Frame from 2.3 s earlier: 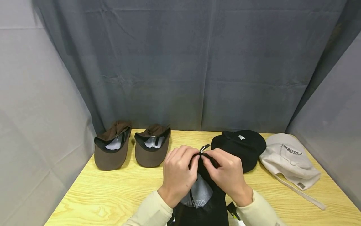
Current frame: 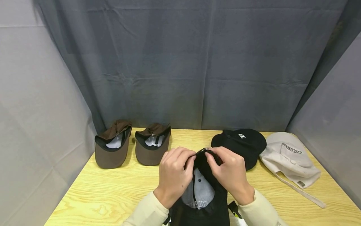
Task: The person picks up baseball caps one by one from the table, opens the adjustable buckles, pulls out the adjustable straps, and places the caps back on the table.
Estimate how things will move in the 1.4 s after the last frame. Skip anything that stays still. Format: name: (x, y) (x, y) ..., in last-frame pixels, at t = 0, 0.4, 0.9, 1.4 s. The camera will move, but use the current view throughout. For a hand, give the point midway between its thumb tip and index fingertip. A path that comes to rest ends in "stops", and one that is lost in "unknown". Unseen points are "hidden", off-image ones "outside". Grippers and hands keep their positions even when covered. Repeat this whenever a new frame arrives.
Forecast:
right hand: (211, 152) (205, 157) (207, 155) unknown

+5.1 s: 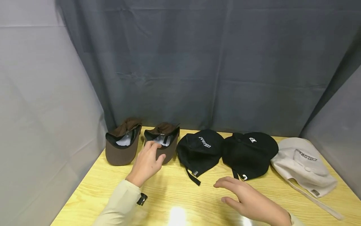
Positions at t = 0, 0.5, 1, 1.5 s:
brown baseball cap: (162, 143) (162, 143) (163, 143) (163, 151)
left hand: (169, 150) (169, 138) (171, 138) (167, 140)
right hand: (220, 190) (225, 192) (224, 199) (223, 204)

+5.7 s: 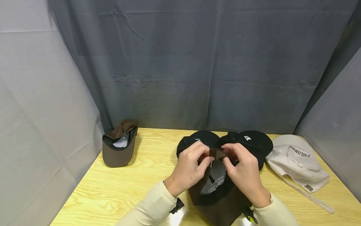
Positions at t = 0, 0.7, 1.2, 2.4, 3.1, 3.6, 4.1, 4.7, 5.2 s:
brown baseball cap: (217, 185) (213, 184) (209, 182) (214, 186) (211, 188) (210, 189) (209, 190) (206, 190) (206, 192)
left hand: (216, 157) (209, 150) (213, 145) (217, 156) (214, 153) (215, 153) (213, 151) stops
right hand: (227, 151) (221, 153) (220, 155) (223, 152) (219, 153) (219, 153) (217, 152) stops

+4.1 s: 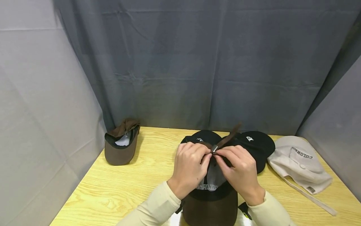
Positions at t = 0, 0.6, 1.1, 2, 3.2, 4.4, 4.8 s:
brown baseball cap: (210, 189) (208, 189) (208, 191) (208, 192) (206, 195) (205, 196) (204, 197)

